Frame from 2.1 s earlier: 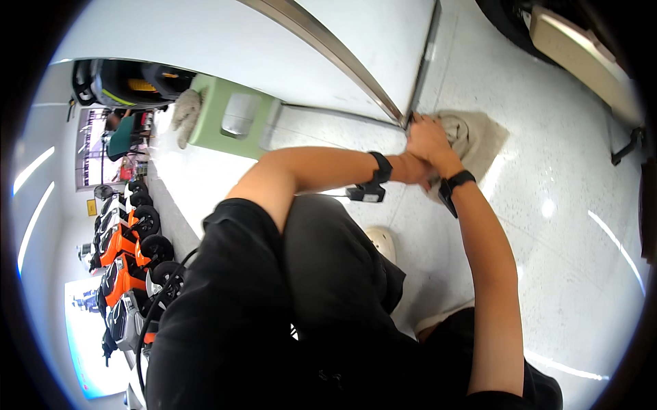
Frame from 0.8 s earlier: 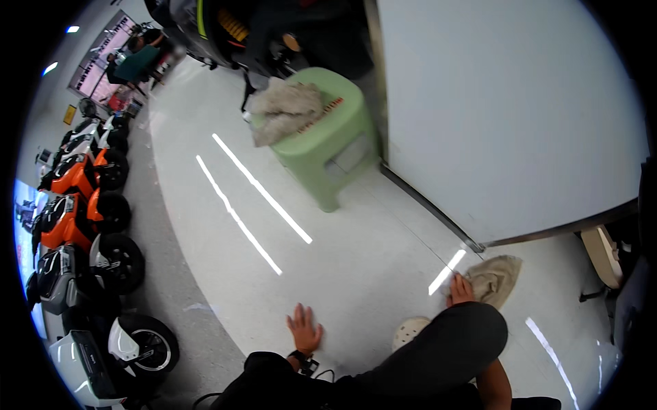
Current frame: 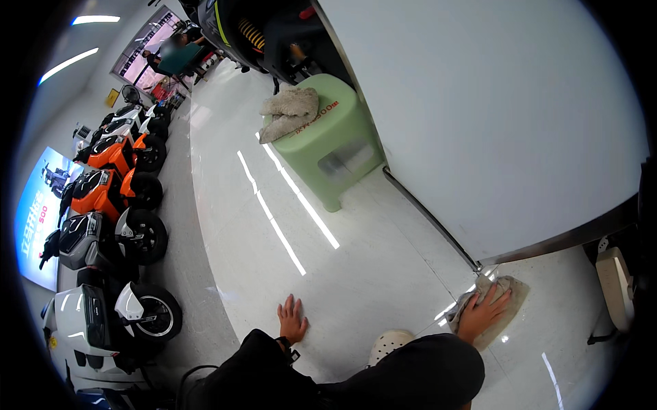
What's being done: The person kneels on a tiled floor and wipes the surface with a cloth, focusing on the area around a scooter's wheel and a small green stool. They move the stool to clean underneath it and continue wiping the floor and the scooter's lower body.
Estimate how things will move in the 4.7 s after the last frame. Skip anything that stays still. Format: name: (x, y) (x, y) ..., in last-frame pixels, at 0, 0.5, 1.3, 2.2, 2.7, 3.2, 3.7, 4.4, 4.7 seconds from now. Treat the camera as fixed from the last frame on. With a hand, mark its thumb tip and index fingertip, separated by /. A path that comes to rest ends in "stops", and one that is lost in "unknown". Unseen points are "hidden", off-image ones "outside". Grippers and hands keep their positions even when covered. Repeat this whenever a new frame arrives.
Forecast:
green plastic stool: (326, 137) (326, 137) (326, 137) (326, 137) (324, 147) (307, 164) (264, 198) (240, 202) (248, 193)
fluffy gray-brown rag: (288, 112) (288, 112) (288, 112) (288, 112) (288, 111) (259, 136) (212, 180) (193, 191) (199, 182)
left hand: (306, 320)/(299, 301) (311, 206)/(287, 191) (272, 326)/(276, 321) (294, 192)/(273, 189) (309, 158)/(293, 155) (284, 181)/(263, 182) (243, 219)/(228, 221) (230, 218)/(219, 220) (236, 209)/(222, 212)

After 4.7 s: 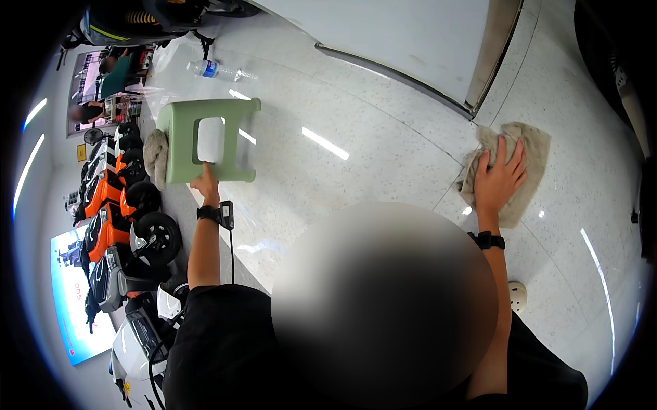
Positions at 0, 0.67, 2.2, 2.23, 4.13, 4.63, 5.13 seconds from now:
beige cleaning cloth: (508, 172) (506, 171) hidden hidden hidden (133, 2) (93, 109)
green plastic stool: (206, 140) (208, 112) stops
fluffy gray-brown rag: (156, 157) (158, 127) stops
left hand: (206, 161)/(198, 170) (238, 155)/(218, 157) unknown

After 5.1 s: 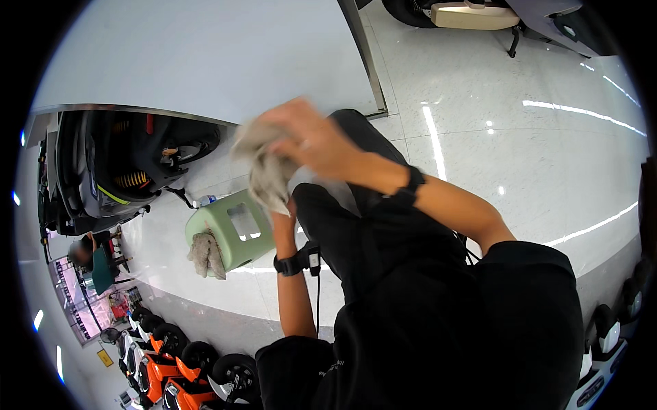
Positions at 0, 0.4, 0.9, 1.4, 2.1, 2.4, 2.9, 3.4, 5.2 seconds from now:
beige cleaning cloth: (265, 164) (450, 111) (425, 148) (454, 138) (396, 102) (393, 97) (384, 118) (389, 123) (299, 179)
left hand: (276, 182)/(263, 172) (402, 138)/(403, 118) (456, 153)/(460, 146) (445, 173)/(448, 158) (397, 133)/(390, 140) (396, 134)/(388, 144) (387, 142)/(380, 145) (392, 145)/(386, 145) (286, 198)/(266, 186)
right hand: (271, 153)/(263, 123) (495, 107)/(494, 96) (438, 186)/(436, 185) (425, 137)/(430, 128) (384, 93)/(387, 87) (378, 93)/(379, 87) (379, 106)/(380, 106) (385, 119)/(387, 117) (300, 194)/(283, 167)

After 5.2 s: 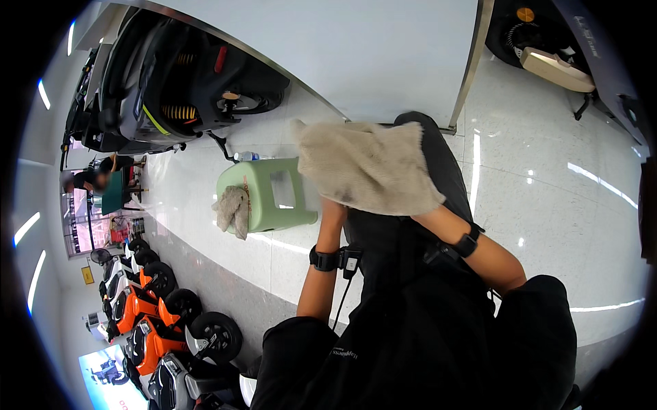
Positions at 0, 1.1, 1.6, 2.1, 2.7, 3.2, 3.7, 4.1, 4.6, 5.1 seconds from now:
beige cleaning cloth: (368, 166) (395, 177) (353, 173) (322, 168) (380, 171) (389, 157) (387, 151) (391, 159) (392, 164) (395, 156)
left hand: (344, 179)/(326, 161) (273, 191)/(253, 172) (270, 190)/(254, 174) (262, 189)/(243, 174) (271, 197)/(252, 180) (275, 200)/(254, 183) (273, 204)/(255, 185) (270, 206)/(254, 189) (268, 217)/(252, 202) (256, 218)/(242, 204)
right hand: (362, 180)/(356, 149) (382, 171)/(381, 170) (355, 154)/(356, 154) (320, 157)/(323, 157) (371, 179)/(377, 178) (373, 157)/(377, 155) (373, 149)/(376, 146) (380, 157)/(382, 155) (378, 158)/(380, 156) (384, 146)/(385, 144)

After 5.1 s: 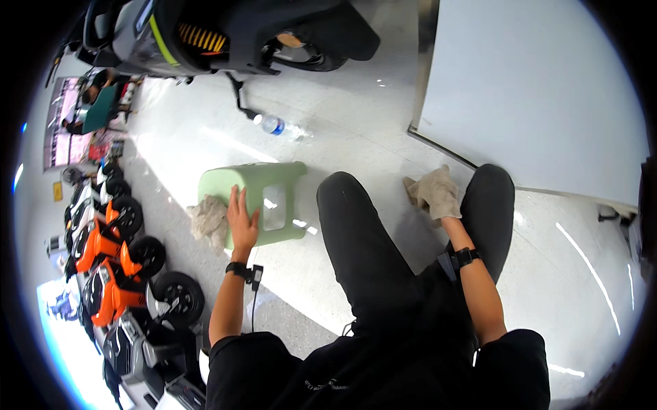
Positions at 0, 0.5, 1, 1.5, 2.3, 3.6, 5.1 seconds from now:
beige cleaning cloth: (434, 193) (439, 184) (426, 177) (437, 166) (432, 160) (410, 148) (407, 143)
left hand: (257, 210)/(243, 189) (261, 204)/(249, 183) (359, 224)/(367, 209) (430, 187)/(432, 187) (425, 150)/(419, 147) (401, 155)/(404, 151) (406, 126)/(390, 110)
right hand: (429, 179)/(429, 173) (447, 183)/(446, 176) (434, 169)/(435, 164) (431, 185)/(430, 173) (454, 174)/(456, 170) (428, 195)/(437, 181) (422, 191)/(433, 174)

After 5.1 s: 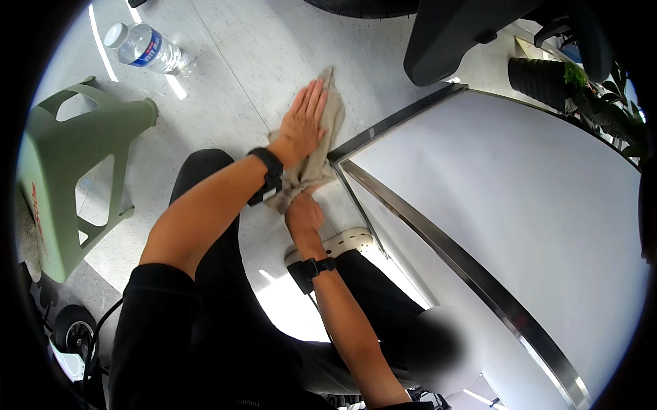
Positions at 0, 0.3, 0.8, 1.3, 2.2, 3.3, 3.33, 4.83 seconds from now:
beige cleaning cloth: (310, 141) (321, 122) (314, 112) (285, 200) (320, 188) (324, 207) (325, 208) (311, 204)
left hand: (326, 125)/(323, 92) (349, 88)/(360, 59) (362, 123)/(385, 118) (315, 152)/(315, 148) (344, 145)/(355, 134) (358, 187)/(375, 163) (360, 187)/(377, 164) (326, 152)/(331, 141)
right hand: (292, 203)/(316, 189) (289, 169)/(319, 159) (290, 181)/(298, 177) (295, 230)/(298, 218) (313, 262)/(322, 232) (302, 268)/(304, 255) (302, 268)/(304, 254) (324, 245)/(327, 228)

